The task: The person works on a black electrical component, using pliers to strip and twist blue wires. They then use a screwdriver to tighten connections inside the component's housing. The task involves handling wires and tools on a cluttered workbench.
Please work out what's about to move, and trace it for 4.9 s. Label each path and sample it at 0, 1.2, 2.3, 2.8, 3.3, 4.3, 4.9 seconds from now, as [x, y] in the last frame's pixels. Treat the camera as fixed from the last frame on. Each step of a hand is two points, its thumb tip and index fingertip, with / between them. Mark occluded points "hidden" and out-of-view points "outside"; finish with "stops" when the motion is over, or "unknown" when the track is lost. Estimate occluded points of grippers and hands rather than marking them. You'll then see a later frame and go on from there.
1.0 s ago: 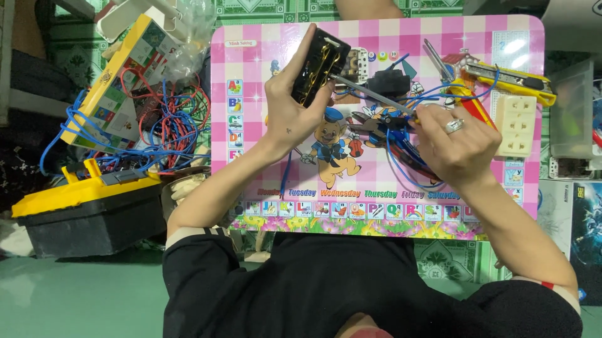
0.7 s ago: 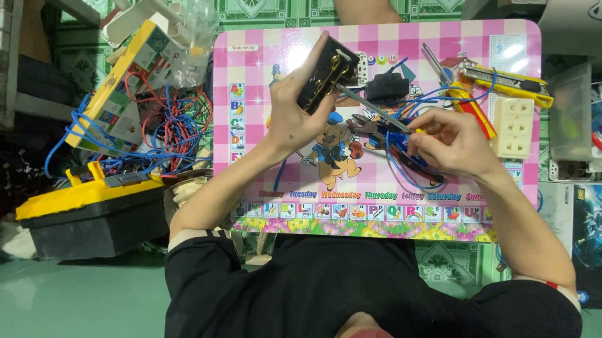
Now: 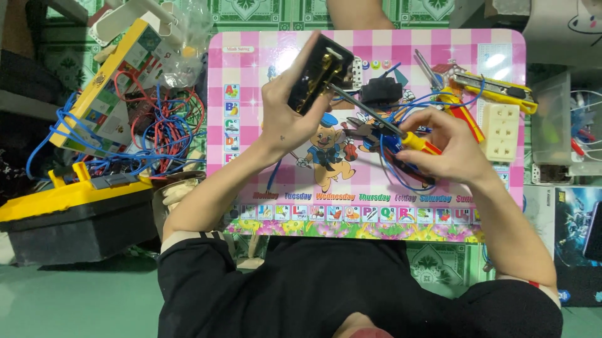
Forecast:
long screwdriver with yellow and red handle: [388, 126] [390, 129] [390, 110] [388, 110] [390, 109] [393, 110] [390, 116]
left hand: [327, 91]/[312, 37] [327, 92]/[312, 39] [324, 86]/[307, 34] [321, 85]/[301, 30] [324, 84]/[303, 30] [325, 87]/[308, 33] [327, 87]/[311, 34]
right hand: [400, 154]/[404, 130] [402, 147]/[390, 148] [411, 121]/[409, 110] [407, 122]/[413, 111] [405, 124]/[417, 113] [412, 122]/[423, 115] [410, 127]/[407, 126]

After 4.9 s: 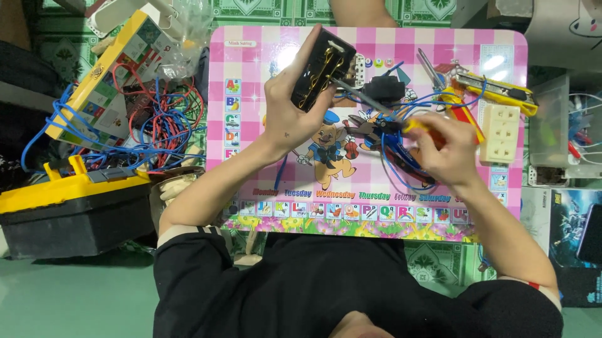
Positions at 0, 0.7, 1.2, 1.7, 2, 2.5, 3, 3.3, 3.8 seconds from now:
right hand: [413, 126]/[410, 125] [402, 134]/[416, 123] [405, 127]/[421, 119] [407, 128]/[409, 125] [401, 134]/[415, 125] [400, 134]/[416, 123] [404, 128]/[417, 118] [400, 139]/[397, 133] [410, 137]/[395, 133]

